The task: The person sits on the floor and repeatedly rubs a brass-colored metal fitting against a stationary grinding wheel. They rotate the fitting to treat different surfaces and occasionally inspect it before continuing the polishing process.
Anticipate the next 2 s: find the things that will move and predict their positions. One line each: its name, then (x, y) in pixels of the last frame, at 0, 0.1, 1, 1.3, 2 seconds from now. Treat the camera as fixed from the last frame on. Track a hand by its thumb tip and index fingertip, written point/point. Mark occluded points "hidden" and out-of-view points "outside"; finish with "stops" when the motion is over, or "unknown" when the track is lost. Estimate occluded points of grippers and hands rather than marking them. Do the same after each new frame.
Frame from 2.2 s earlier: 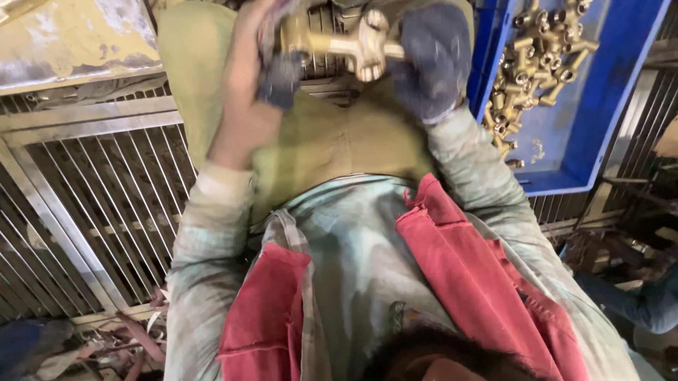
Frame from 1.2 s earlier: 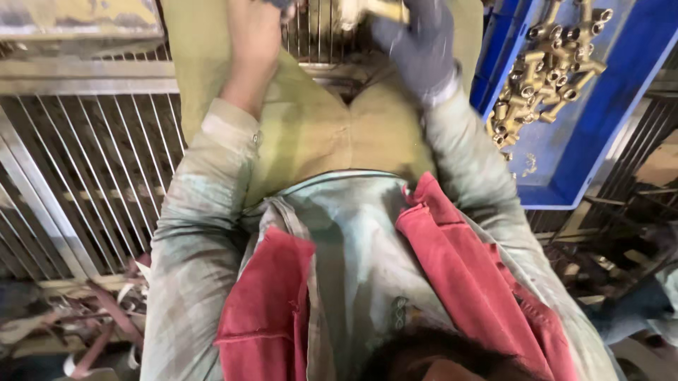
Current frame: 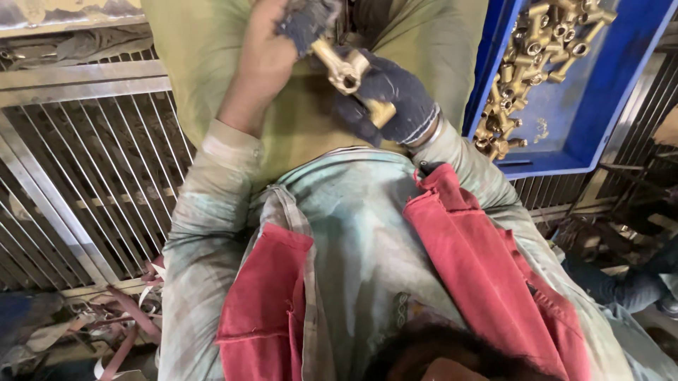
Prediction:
brass cross-shaped fitting: (346, 73) (340, 61) (355, 44) (351, 16) outside
left hand: (310, 21)/(318, 5) (289, 16)/(300, 2) (275, 25)/(298, 20) (287, 5)/outside outside
right hand: (371, 81)/(332, 69) (393, 63)/(338, 50) (393, 61)/(404, 22) (399, 53)/(413, 0) outside

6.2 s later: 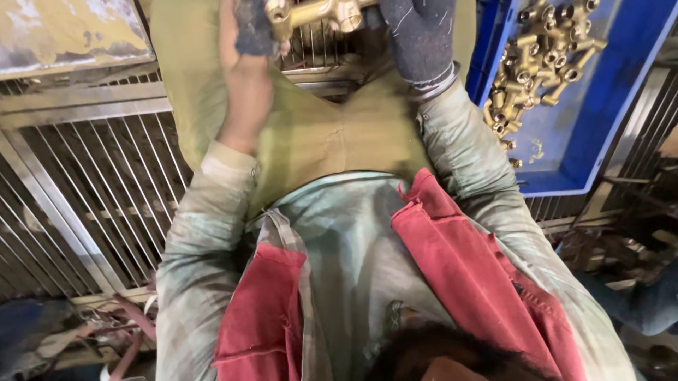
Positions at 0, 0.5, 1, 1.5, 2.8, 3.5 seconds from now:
brass cross-shaped fitting: (341, 11) (307, 14) (330, 10) (340, 39) outside outside
left hand: (261, 39)/(250, 1) (249, 26)/(253, 16) (265, 35)/(267, 22) (287, 28)/outside outside (258, 6)/outside

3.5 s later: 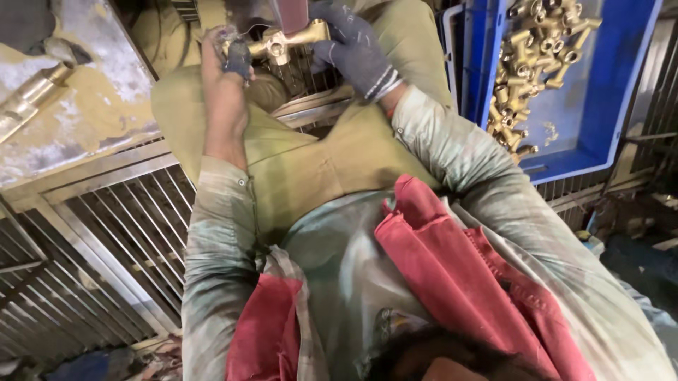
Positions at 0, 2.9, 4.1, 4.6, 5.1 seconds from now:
brass cross-shaped fitting: (278, 43) (291, 63) (293, 53) (292, 54) (286, 61)
left hand: (243, 61)/(229, 23) (233, 88)/(211, 62) (243, 73)/(240, 60) (238, 76)/(237, 61) (232, 57)/(240, 67)
right hand: (320, 43)/(310, 17) (324, 49)/(325, 48) (314, 42)/(317, 50) unknown

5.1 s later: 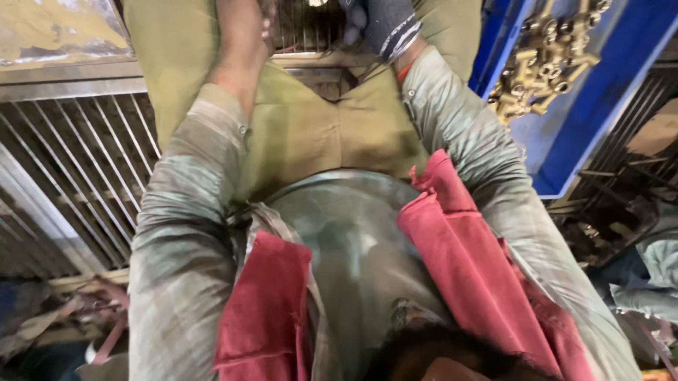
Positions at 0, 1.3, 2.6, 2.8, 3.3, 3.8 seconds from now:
brass cross-shaped fitting: (317, 2) (355, 76) outside (360, 16) (362, 28) outside
left hand: outside (273, 40)/(280, 12) outside (322, 77)/(291, 46) (309, 45)/outside (290, 4)/outside
right hand: (336, 4)/(341, 1) (400, 131)/(434, 74) (397, 10)/(386, 8) (390, 49)/(367, 18) (390, 41)/(396, 4) outside

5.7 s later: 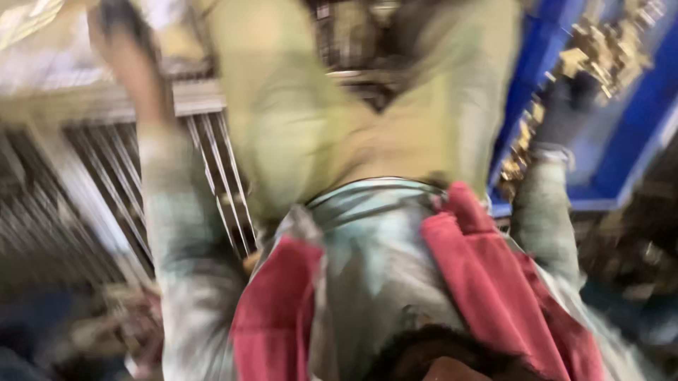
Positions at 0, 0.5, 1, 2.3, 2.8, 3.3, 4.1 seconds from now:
brass cross-shaped fitting: hidden hidden hidden (369, 36) (351, 35) (358, 18) (335, 18)
left hand: outside (123, 74)/(130, 67) (216, 10)/outside (329, 50)/(341, 21) (321, 38)/(323, 26) (320, 33)/(327, 13) outside/(294, 3)

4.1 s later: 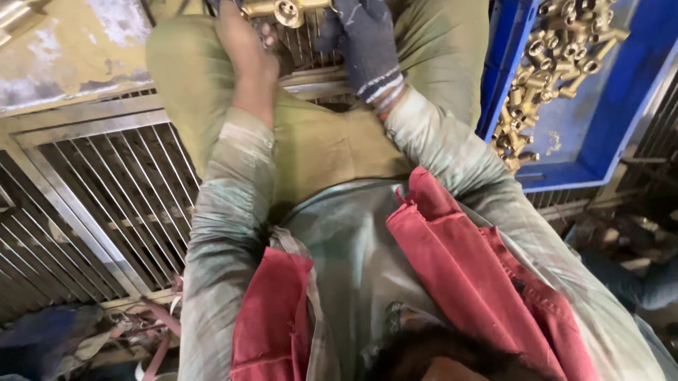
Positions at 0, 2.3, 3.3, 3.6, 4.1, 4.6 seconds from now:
brass cross-shaped fitting: (287, 10) (293, 7) outside (314, 3) outside (301, 0)
left hand: outside (241, 11)/(255, 12) outside outside outside outside
right hand: outside/(336, 9) outside outside outside/(343, 8) outside outside/(345, 2)

